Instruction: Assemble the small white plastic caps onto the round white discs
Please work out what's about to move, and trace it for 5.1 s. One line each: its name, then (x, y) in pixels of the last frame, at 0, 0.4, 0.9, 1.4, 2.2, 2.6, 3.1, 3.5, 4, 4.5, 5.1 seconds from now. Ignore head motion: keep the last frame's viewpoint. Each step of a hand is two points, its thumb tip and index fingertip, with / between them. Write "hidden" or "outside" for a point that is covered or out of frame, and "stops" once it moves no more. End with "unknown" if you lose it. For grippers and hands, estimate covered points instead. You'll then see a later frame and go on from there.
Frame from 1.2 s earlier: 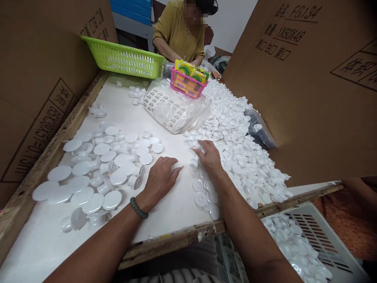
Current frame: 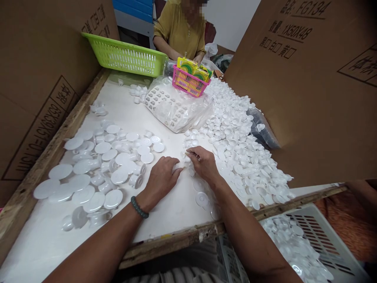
round white disc: (178, 167) (179, 167) (178, 166) (178, 166) (176, 164) (173, 162) (175, 164) (175, 165) (180, 175) (175, 173) (177, 173)
small white plastic cap: hidden hidden hidden hidden hidden hidden hidden (178, 163) (182, 172) (175, 170) (177, 171)
left hand: (181, 168)/(180, 165) (181, 168)/(179, 164) (181, 168)/(180, 164) (180, 168)/(179, 164) (177, 165)/(176, 161) (174, 163)/(174, 160) (175, 165)/(177, 165) (172, 165)/(176, 164) (180, 178)/(180, 171) (177, 175)/(178, 167) (175, 175)/(177, 167)
right hand: (189, 153)/(186, 153) (189, 154)/(185, 153) (191, 152)/(189, 147) (192, 152)/(190, 148) (201, 144)/(196, 135) (194, 147)/(189, 144) (190, 190)/(186, 187) (182, 163)/(178, 164) (190, 176)/(187, 178) (184, 174)/(178, 179) (183, 173)/(178, 177)

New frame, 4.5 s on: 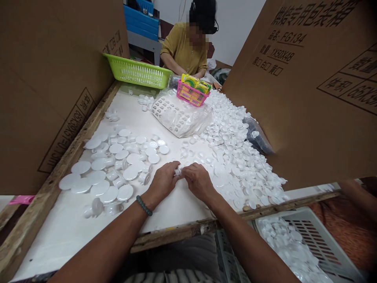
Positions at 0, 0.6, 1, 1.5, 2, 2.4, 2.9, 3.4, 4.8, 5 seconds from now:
round white disc: (179, 173) (180, 173) (182, 174) (182, 172) (182, 179) (183, 178) (182, 178) (183, 175) (161, 165) (161, 165)
left hand: (181, 175)/(181, 167) (179, 174)/(181, 167) (185, 175)/(183, 170) (182, 172)/(179, 173) (183, 174)/(177, 173) (185, 175)/(179, 172) (185, 175)/(178, 172) (187, 179)/(186, 171) stops
right hand: (187, 173)/(182, 178) (186, 173)/(181, 177) (186, 171)/(183, 173) (186, 176)/(183, 168) (183, 180)/(180, 174) (181, 181)/(180, 172) (183, 180)/(181, 173) (207, 174)/(203, 171) (193, 182)/(186, 183) (193, 181)/(189, 185)

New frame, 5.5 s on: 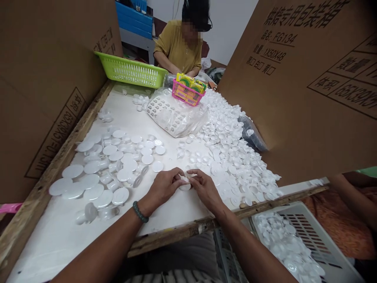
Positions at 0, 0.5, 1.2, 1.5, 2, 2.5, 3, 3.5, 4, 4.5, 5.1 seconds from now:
round white disc: (185, 185) (184, 183) (188, 185) (188, 183) (179, 174) (170, 166) (170, 166) hidden hidden hidden hidden
round white disc: hidden hidden hidden hidden hidden (191, 182) (181, 176) (178, 168) (176, 168) (183, 174) (180, 180)
small white plastic cap: hidden hidden hidden hidden hidden (197, 174) (195, 172) (181, 165) (176, 166) (183, 170) (180, 177)
left hand: (186, 180)/(185, 177) (184, 182)/(177, 178) (186, 183)/(178, 179) (187, 185)/(184, 178) (176, 172)/(175, 168) (190, 184)/(189, 180) (183, 180)/(182, 173) (177, 170)/(176, 165) (178, 169)/(176, 166) (183, 171)/(180, 169) (182, 174)/(179, 173)
right hand: (190, 177)/(186, 174) (182, 188)/(181, 185) (181, 189)/(183, 184) (197, 180)/(195, 175) (192, 173)/(184, 168) (197, 176)/(195, 177) (197, 173)/(194, 174) (184, 164)/(183, 170) (183, 168)/(179, 173) (188, 168)/(184, 170) (183, 182)/(180, 180)

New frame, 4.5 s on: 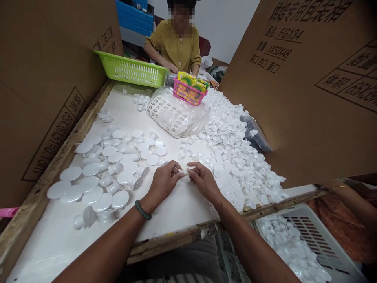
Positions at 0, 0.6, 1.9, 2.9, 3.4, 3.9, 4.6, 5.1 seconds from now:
round white disc: (185, 176) (183, 184) (187, 186) (164, 174) (152, 169) stops
small white plastic cap: (184, 172) (182, 180) (184, 185) hidden hidden hidden hidden hidden
round white disc: hidden hidden hidden (182, 180) (180, 172) stops
small white plastic cap: hidden hidden hidden hidden (192, 169) (189, 162) (185, 163) (179, 167)
left hand: (184, 173)/(181, 171) (183, 176)/(180, 175) (185, 182)/(179, 180) (179, 174)/(178, 171) (180, 176)/(180, 172) (178, 173)/(178, 169) (178, 175)/(178, 164) (177, 174)/(176, 161)
right hand: (190, 170)/(186, 171) (184, 184)/(182, 182) (181, 190)/(181, 182) (195, 165)/(193, 167) (190, 173)/(193, 168) (190, 163)/(185, 161) (187, 165)/(184, 161) (184, 172)/(176, 174)

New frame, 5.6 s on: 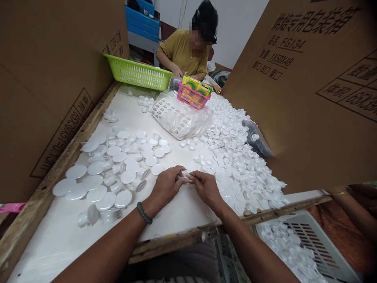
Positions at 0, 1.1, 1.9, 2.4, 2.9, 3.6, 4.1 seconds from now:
round white disc: (185, 178) (185, 186) (171, 174) (162, 167) stops
small white plastic cap: (185, 174) (184, 182) hidden hidden hidden hidden hidden
round white disc: hidden hidden hidden (189, 185) (191, 184) (184, 178) (183, 177)
small white plastic cap: hidden hidden hidden hidden (189, 148) (186, 173) (183, 174)
left hand: (187, 179)/(186, 172) (187, 183)/(180, 179) (185, 180)/(184, 177) (191, 189)/(188, 179) (192, 188)/(193, 184) (184, 182)/(184, 175) (183, 182)/(184, 172)
right hand: (190, 176)/(185, 178) (185, 190)/(184, 180) (198, 190)/(195, 187) (198, 178)/(194, 180) (190, 151)/(187, 147) (192, 173)/(188, 177) (193, 180)/(188, 186)

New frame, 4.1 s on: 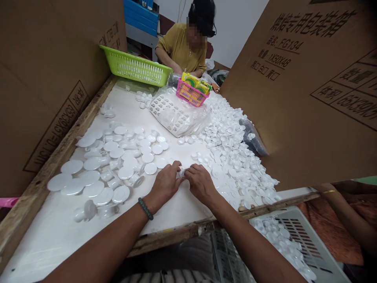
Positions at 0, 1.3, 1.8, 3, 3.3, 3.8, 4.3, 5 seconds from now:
round white disc: (181, 174) (185, 185) (183, 185) (166, 172) (162, 169) stops
small white plastic cap: (181, 171) (184, 182) (181, 179) hidden hidden hidden hidden hidden
small white plastic cap: hidden hidden hidden (195, 156) (196, 158) (190, 175) (189, 176) (187, 182)
left hand: (181, 178)/(182, 169) (186, 180)/(180, 178) (186, 184)/(179, 178) (174, 171)/(177, 170) (191, 185)/(191, 176) (185, 184)/(190, 173) (185, 184)/(189, 171) (188, 182)/(183, 178)
right hand: (191, 176)/(186, 182) (184, 186)/(182, 181) (181, 190)/(181, 181) (194, 170)/(190, 169) (197, 158)/(195, 160) (195, 182)/(188, 182) (194, 179)/(189, 181) (187, 187)/(186, 184)

